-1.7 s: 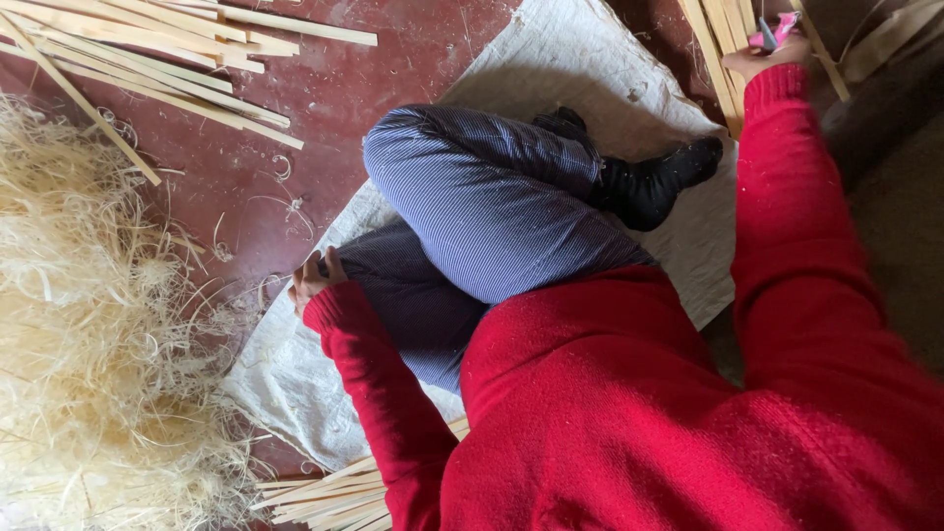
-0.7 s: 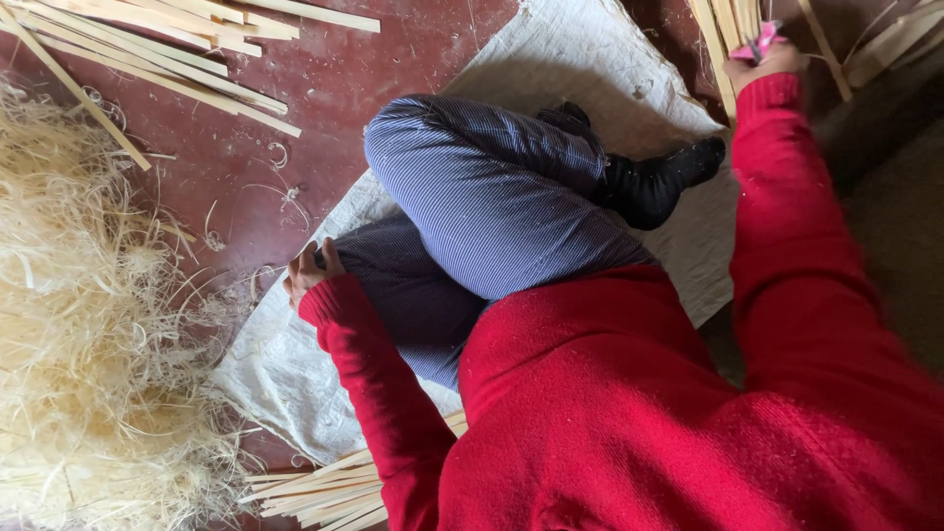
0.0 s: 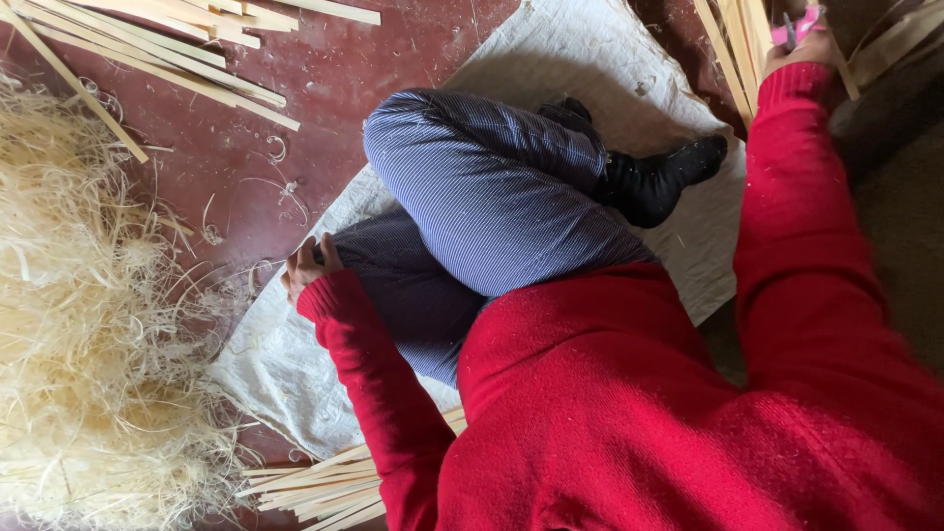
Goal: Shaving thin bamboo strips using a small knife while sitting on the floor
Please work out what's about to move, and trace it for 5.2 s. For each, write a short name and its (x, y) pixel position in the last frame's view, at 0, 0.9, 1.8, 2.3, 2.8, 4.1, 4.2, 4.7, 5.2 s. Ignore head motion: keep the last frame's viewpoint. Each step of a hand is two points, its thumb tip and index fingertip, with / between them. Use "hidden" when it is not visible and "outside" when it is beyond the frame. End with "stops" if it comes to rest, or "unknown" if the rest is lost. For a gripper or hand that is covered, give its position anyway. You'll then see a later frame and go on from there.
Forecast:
small knife with black handle: (791, 34) (791, 17) (781, 21) (803, 15) (756, 25) (511, 158) (447, 189) (282, 318) (272, 319)
long thin bamboo strip: hidden hidden hidden hidden hidden (394, 221) (358, 249) (184, 287) (149, 336)
left hand: (325, 233)/(313, 239) (325, 237)/(314, 242) (328, 240)/(317, 243) (329, 240)/(317, 244) (329, 239)/(318, 242) (387, 312)/(357, 299) (352, 330)/(316, 318) (286, 351)/(271, 344) (271, 386)/(284, 363)
right hand: (777, 44)/(788, 32) (777, 27)/(781, 32) (752, 43)/(779, 15) (767, 17)/outside (734, 45)/(752, 25) (434, 180)/(453, 163) (378, 230)/(394, 211) (230, 326)/(223, 308) (230, 331)/(223, 322)

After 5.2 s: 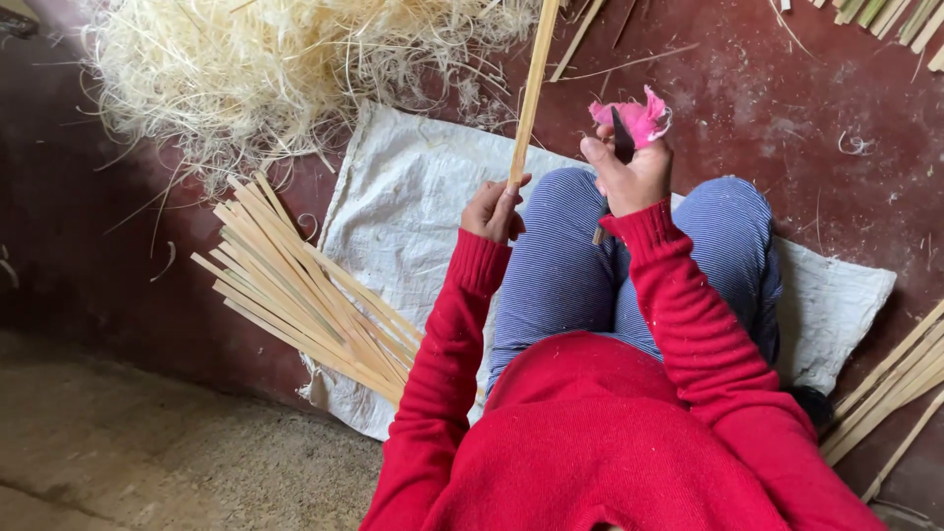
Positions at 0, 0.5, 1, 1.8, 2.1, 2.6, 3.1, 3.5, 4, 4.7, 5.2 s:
small knife with black handle: (615, 165) (587, 175) (584, 199) (663, 186) (684, 188) (705, 200) (658, 238) (662, 242) (680, 239) (725, 198) (708, 205)
long thin bamboo strip: (538, 62) (585, 75) (607, 107) (707, 124) (711, 139) (687, 87) (658, 87) (684, 100) (698, 112) (676, 166) (635, 194)
left hand: (511, 183)/(528, 185) (529, 198)/(532, 188) (534, 169)/(533, 168) (456, 164)/(460, 169) (522, 159)/(518, 170) (619, 182)/(621, 172) (603, 184)/(607, 177) (624, 195)/(623, 189) (640, 195)/(627, 205) (604, 253)/(597, 265) (590, 259)/(598, 272)
right hand: (585, 133)/(595, 124) (559, 124)/(564, 136) (555, 159)/(572, 167) (652, 135)/(682, 121) (689, 130)/(701, 141) (725, 136)/(705, 148) (646, 182)/(642, 189) (632, 195)/(626, 185) (648, 188)/(649, 189) (705, 149)/(703, 142) (690, 155)/(678, 144)

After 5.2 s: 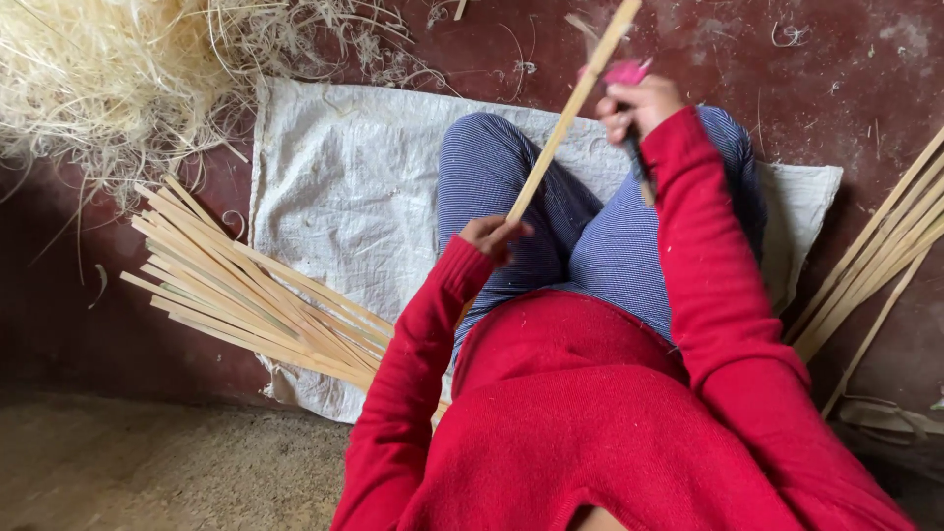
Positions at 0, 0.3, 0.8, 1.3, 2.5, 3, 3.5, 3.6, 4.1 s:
small knife with black handle: (631, 143) (590, 196) (582, 201) (628, 212) hidden (675, 107) (706, 126) (710, 131) (681, 155)
long thin bamboo strip: (555, 140) (534, 147) (544, 140) (564, 154) hidden (413, 238) (660, 57) (665, 63) (638, 83)
left hand: (516, 217)/(529, 230) (529, 166)/(540, 171) (543, 165)/(545, 174) (571, 168)/(568, 192) unknown
right hand: (606, 90)/(592, 79) (556, 142)/(554, 145) (539, 160)/(529, 144) (579, 146)/(574, 148) unknown

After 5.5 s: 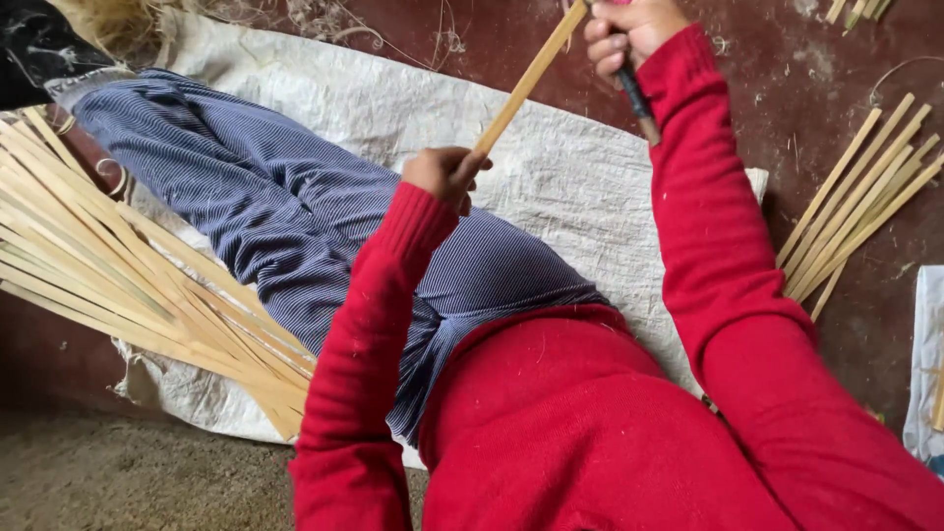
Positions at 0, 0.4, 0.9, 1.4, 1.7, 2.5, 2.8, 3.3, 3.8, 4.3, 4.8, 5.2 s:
small knife with black handle: (630, 81) (555, 187) (565, 151) (609, 93) (616, 94) (634, 86) (660, 98) (579, 174) (560, 159) (606, 123) (596, 120) (609, 116)
long thin bamboo strip: (499, 125) (494, 154) (489, 153) (496, 145) (498, 153) (501, 165) (451, 173) (481, 150) (497, 149) (502, 169) (495, 172) (480, 176)
left hand: (484, 154)/(491, 172) (498, 145)/(502, 171) (484, 166)/(489, 184) (483, 165)/(477, 189) (482, 174)/(477, 193) (469, 206)/(474, 229) (439, 219)/(446, 236) (480, 162)/(489, 179) (490, 171)/(492, 186) (477, 205)/(484, 223) (470, 215)/(478, 232) (460, 223)/(468, 231)
right hand: (586, 18)/(582, 15) (505, 143)/(490, 139) (520, 110)/(497, 94) (569, 32)/(577, 40) (581, 33)/(592, 38) (607, 40)/(599, 33) (645, 37)/(634, 56) (549, 125)/(536, 118) (518, 119)/(507, 106) (562, 76)/(568, 68) (555, 78)/(552, 67) (583, 55)/(566, 56)

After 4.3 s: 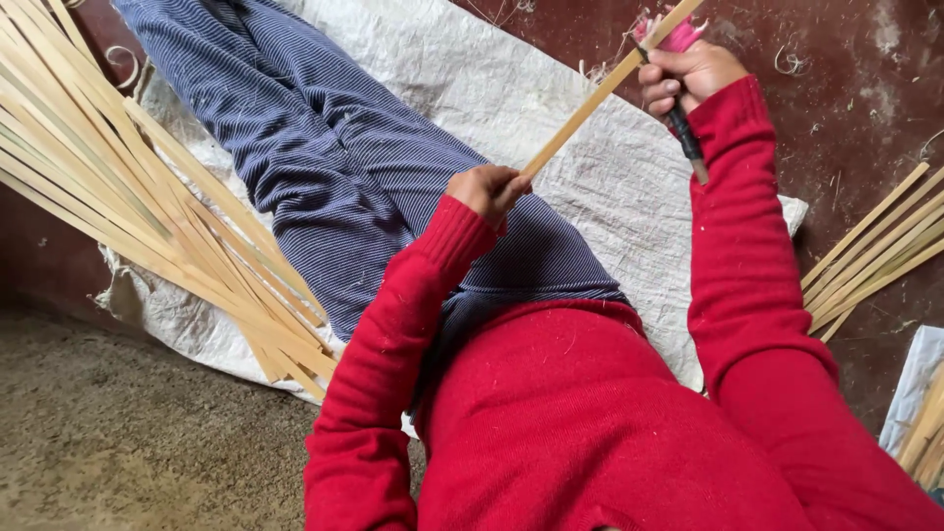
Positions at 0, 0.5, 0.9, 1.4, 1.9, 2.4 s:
small knife with black handle: (676, 115) (665, 110) (680, 108) (562, 195) (561, 186) (563, 167)
long thin bamboo strip: (558, 142) (550, 143) (533, 144) (522, 122) stops
left hand: (526, 175)/(527, 196) (519, 185)/(520, 204) (501, 191)/(507, 201) (517, 136)/(509, 142) stops
right hand: (642, 54)/(651, 47) (634, 55)/(633, 42) (670, 35)/(651, 33) (523, 145)/(526, 141) (517, 135)/(525, 135) (522, 127)/(513, 120)

